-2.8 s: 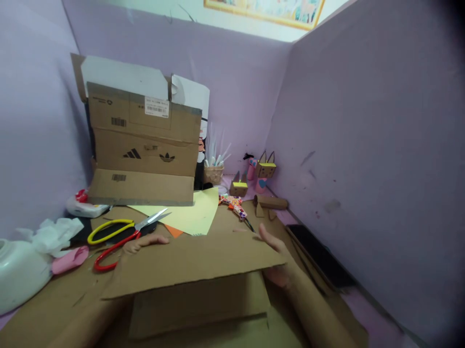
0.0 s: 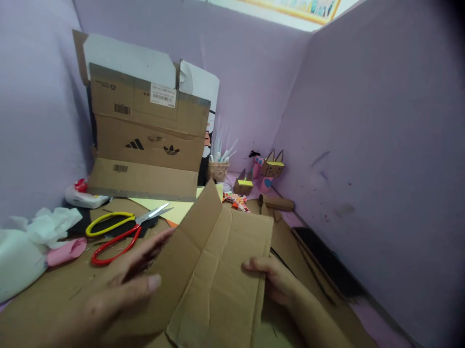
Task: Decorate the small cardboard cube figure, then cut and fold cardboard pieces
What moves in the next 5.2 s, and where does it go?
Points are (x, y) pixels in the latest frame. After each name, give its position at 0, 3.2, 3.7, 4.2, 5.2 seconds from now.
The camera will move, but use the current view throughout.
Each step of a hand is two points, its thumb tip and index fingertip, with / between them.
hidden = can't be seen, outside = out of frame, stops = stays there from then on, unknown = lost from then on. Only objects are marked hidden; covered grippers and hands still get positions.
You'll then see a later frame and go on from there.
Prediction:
cardboard sheet with J01 print and blue tape: (214, 271) (247, 200) (257, 184) (238, 190) (238, 192)
red and yellow scissors: (131, 228) hidden hidden (172, 256) hidden
right hand: (246, 267)/(236, 256) (272, 226)/(267, 218) (272, 210)/(273, 203) (261, 223)/(258, 211) (255, 227)/(254, 211)

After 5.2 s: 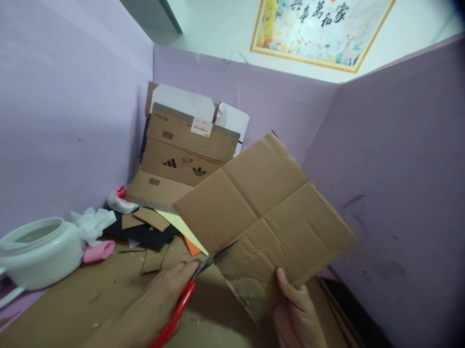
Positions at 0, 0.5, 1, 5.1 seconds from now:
cardboard sheet with J01 print and blue tape: (262, 222) (259, 225) (257, 228) (230, 253)
right hand: (280, 267)/(278, 247) (280, 266)/(277, 252) (276, 269)/(272, 250) (270, 273)/(268, 254)

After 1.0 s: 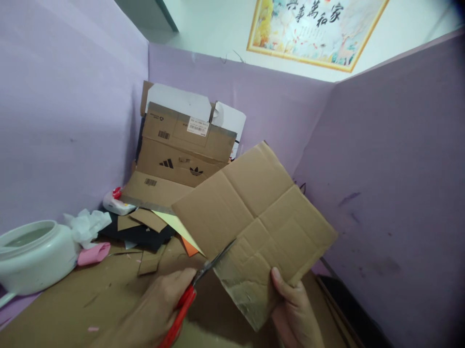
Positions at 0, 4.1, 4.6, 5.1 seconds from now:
cardboard sheet with J01 print and blue tape: (254, 227) (227, 252) (220, 252) (213, 251)
red and yellow scissors: (193, 285) hidden hidden (129, 270)

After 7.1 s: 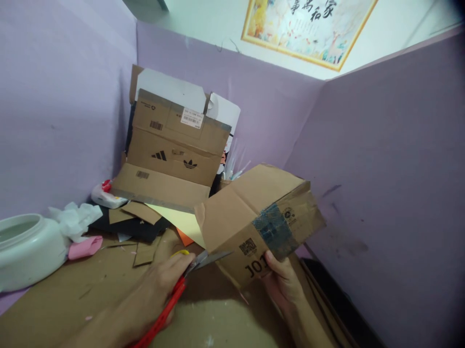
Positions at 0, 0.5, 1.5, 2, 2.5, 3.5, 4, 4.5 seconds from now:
cardboard sheet with J01 print and blue tape: (260, 222) (258, 224) (254, 233) (254, 233) (254, 233) (255, 234) (249, 236) (250, 238)

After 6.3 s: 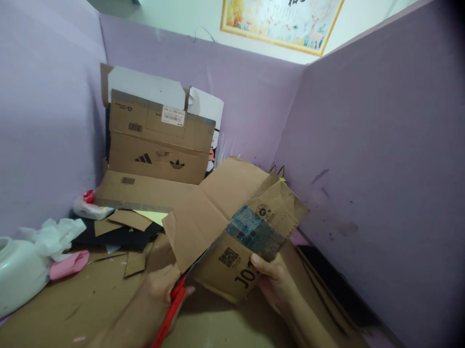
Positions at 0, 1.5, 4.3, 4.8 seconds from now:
cardboard sheet with J01 print and blue tape: (236, 230) (240, 246) (234, 259) (230, 257)
red and yellow scissors: (178, 290) (178, 289) hidden (125, 286)
plain cardboard piece: hidden hidden (165, 258) (140, 232)
left hand: (188, 282)/(185, 288) (197, 287)/(173, 333) (154, 235)/(145, 231) (129, 224)/(127, 216)
right hand: (252, 257)/(248, 227) (253, 257)/(247, 230) (243, 259)/(237, 247) (243, 259)/(235, 247)

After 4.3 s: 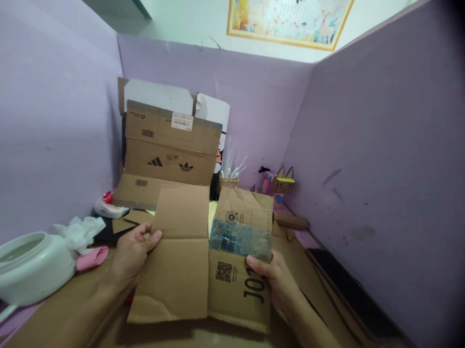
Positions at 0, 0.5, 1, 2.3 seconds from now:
cardboard sheet with J01 print and blue tape: (240, 259) (237, 257) (264, 238) hidden
plain cardboard piece: (176, 255) (153, 231) (167, 249) hidden
left hand: (166, 233)/(158, 229) (143, 223)/(141, 215) (161, 230)/(155, 225) (198, 278)/(203, 271)
right hand: (249, 259)/(244, 247) (250, 259)/(242, 247) (266, 242)/(265, 234) unknown

